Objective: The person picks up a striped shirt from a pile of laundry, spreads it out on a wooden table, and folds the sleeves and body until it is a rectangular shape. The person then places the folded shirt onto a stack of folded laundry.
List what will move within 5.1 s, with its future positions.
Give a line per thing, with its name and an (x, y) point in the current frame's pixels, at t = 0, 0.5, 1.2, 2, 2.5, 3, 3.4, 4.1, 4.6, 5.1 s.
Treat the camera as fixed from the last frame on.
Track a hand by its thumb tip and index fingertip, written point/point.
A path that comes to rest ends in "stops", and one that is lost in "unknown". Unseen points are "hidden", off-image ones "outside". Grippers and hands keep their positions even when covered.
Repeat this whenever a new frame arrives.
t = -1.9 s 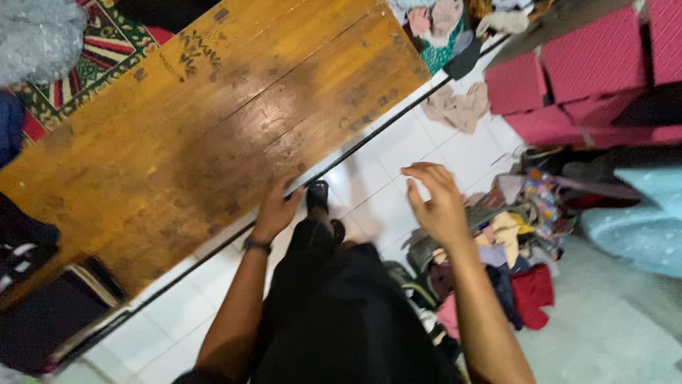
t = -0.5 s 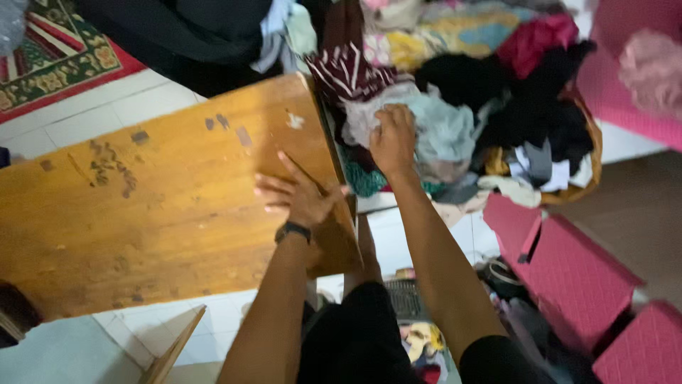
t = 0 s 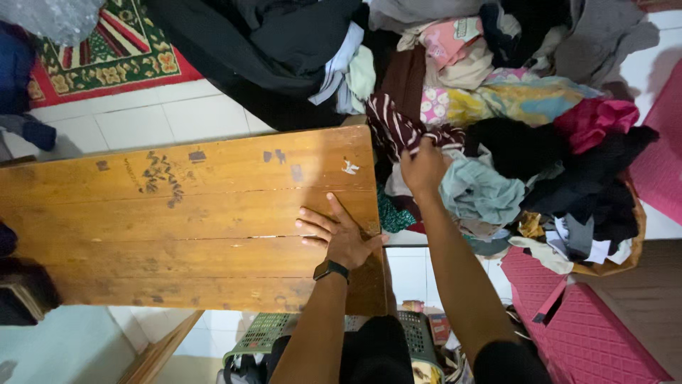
maroon shirt with white stripes: (403, 130) (610, 236) outside outside outside outside outside outside outside outside
left hand: (388, 236)/(324, 197) (402, 219)/(338, 175) (459, 368)/(486, 327) outside unknown
right hand: (405, 153)/(421, 146) (681, 265)/outside unknown

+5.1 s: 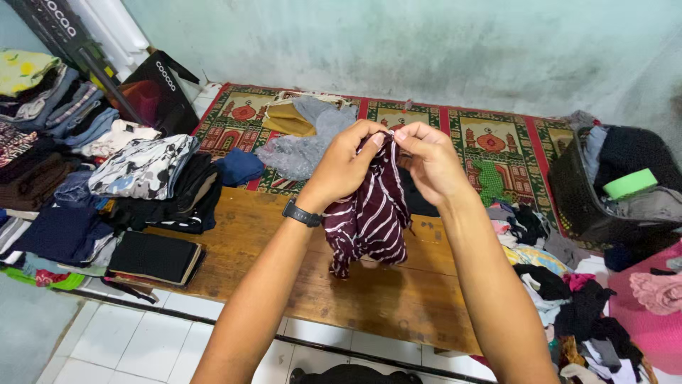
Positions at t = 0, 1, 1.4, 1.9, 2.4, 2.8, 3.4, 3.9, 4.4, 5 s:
maroon shirt with white stripes: (370, 210) (422, 196) (420, 197) (421, 211) (429, 220) (433, 194) (466, 192) (452, 232) (445, 208) (380, 203)
left hand: (382, 139)/(386, 135) (344, 145)/(338, 140) (356, 141)/(346, 152) (382, 138)/(375, 150) (433, 144)/(432, 144) (483, 258)/(504, 245) (474, 225)/(477, 211) (466, 199)/(454, 168) (446, 221)/(438, 209) (354, 113)/(351, 109)
right hand: (401, 133)/(400, 138) (513, 156)/(511, 135) (514, 139)/(510, 147) (495, 119)/(493, 142) (464, 165)/(481, 141) (427, 180)/(423, 177) (420, 161)/(417, 156) (413, 170)/(410, 162) (398, 156)/(394, 147) (399, 186)/(393, 172)

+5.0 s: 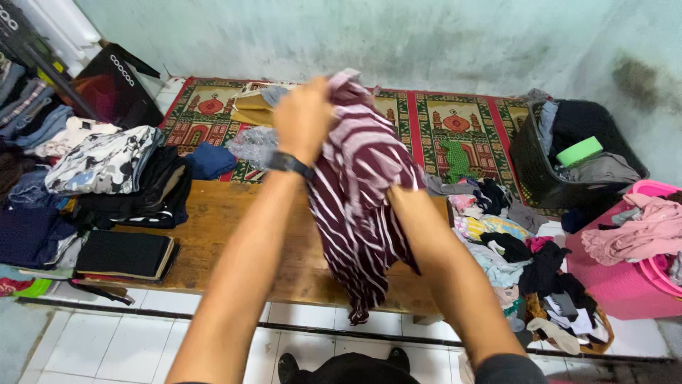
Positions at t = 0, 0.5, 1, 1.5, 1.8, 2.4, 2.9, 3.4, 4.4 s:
maroon shirt with white stripes: (357, 187) (295, 184) (311, 199) (341, 210) (384, 197) (368, 162) (421, 196) (444, 187) (301, 183)
left hand: (324, 97)/(321, 93) (219, 150)/(215, 149) (289, 149)/(290, 156) (332, 200)/(334, 158) (322, 194)/(327, 186) (421, 196)/(439, 191) (439, 167)/(421, 154) (464, 257)/(459, 245) (206, 144)/(213, 153)
right hand: (374, 168)/(368, 155) (540, 137)/(548, 128) (488, 134)/(494, 121) (345, 170)/(342, 166) (407, 117)/(410, 118) (378, 171)/(372, 174) (385, 158)/(379, 155) (375, 160)/(369, 154) (556, 153)/(567, 147)

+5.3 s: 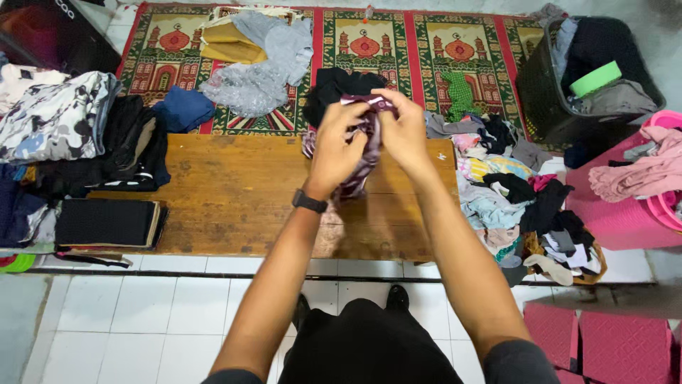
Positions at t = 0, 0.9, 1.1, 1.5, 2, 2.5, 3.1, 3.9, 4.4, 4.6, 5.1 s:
maroon shirt with white stripes: (362, 149) (446, 135) (444, 135) (369, 167) (368, 195) (363, 185) (358, 181) (355, 172) (364, 171) (372, 168) (369, 183)
left hand: (363, 132)/(371, 112) (345, 153)/(351, 155) (311, 112)/(314, 118) (336, 143)/(336, 136) (355, 233)/(337, 206) (355, 222)/(342, 200) (348, 209)/(341, 182) (350, 187)/(344, 173) (360, 183)/(362, 174) (363, 177)/(365, 166) (359, 192)/(362, 189)
right hand: (376, 106)/(372, 89) (513, 49)/(507, 61) (552, 50)/(536, 60) (420, 134)/(415, 136) (372, 229)/(373, 221) (369, 220)/(369, 215) (357, 211)/(358, 204) (361, 194)/(367, 186) (368, 191)/(380, 187) (378, 187)/(389, 187) (365, 217)/(374, 204)

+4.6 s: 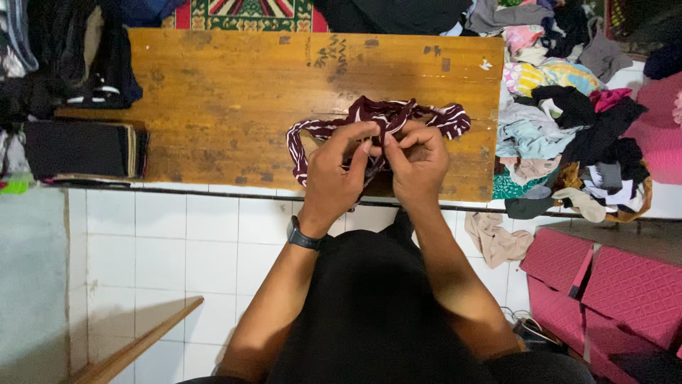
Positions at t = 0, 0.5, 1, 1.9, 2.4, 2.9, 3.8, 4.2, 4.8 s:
maroon shirt with white stripes: (382, 121) (376, 131) (374, 135) (373, 140) (374, 136) (362, 135) (330, 179) (336, 193) (341, 214)
left hand: (368, 144)/(372, 127) (362, 151)/(366, 146) (365, 192)/(363, 186) (369, 159)/(366, 159) (364, 134)/(372, 122) (352, 94)/(350, 52) (311, 98)/(301, 61) (318, 118)/(329, 93) (314, 134)/(335, 124)
right hand: (388, 140)/(404, 142) (369, 171)/(382, 155) (374, 176)/(375, 177) (389, 176)/(388, 137) (395, 139)/(403, 104) (387, 94)/(392, 76) (353, 79)/(367, 53) (353, 89)/(368, 57) (347, 93)/(348, 58)

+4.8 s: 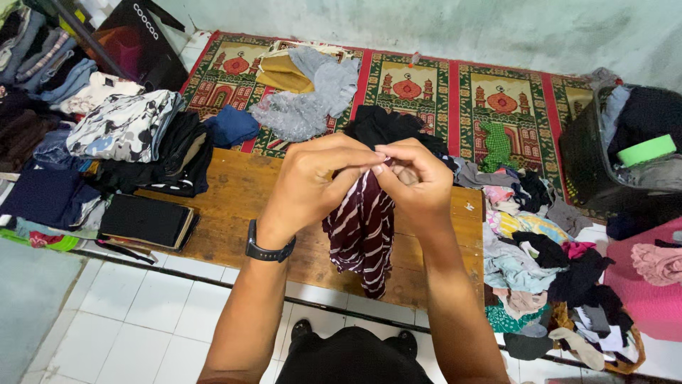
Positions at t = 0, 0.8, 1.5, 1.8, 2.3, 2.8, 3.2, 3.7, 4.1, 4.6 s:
maroon shirt with white stripes: (364, 224) (367, 224) (365, 229) (362, 216) (355, 213) (371, 230) (372, 239) (359, 239) stops
left hand: (362, 164)/(373, 156) (361, 159)/(355, 167) (367, 171)/(369, 163) (354, 160)/(359, 148) (356, 153)/(356, 145) (373, 192)/(373, 183) (358, 226)/(355, 219) (354, 254)/(354, 244) (351, 250)/(352, 240) (349, 245)/(344, 231)
right hand: (376, 165)/(379, 147) (378, 161)/(381, 151) (384, 157)/(391, 157) (378, 155)/(379, 146) (358, 189)/(370, 182) (383, 196)/(376, 195) (397, 225)/(390, 223) (383, 253)/(381, 241) (378, 251)/(377, 241) (374, 249)/(372, 238)

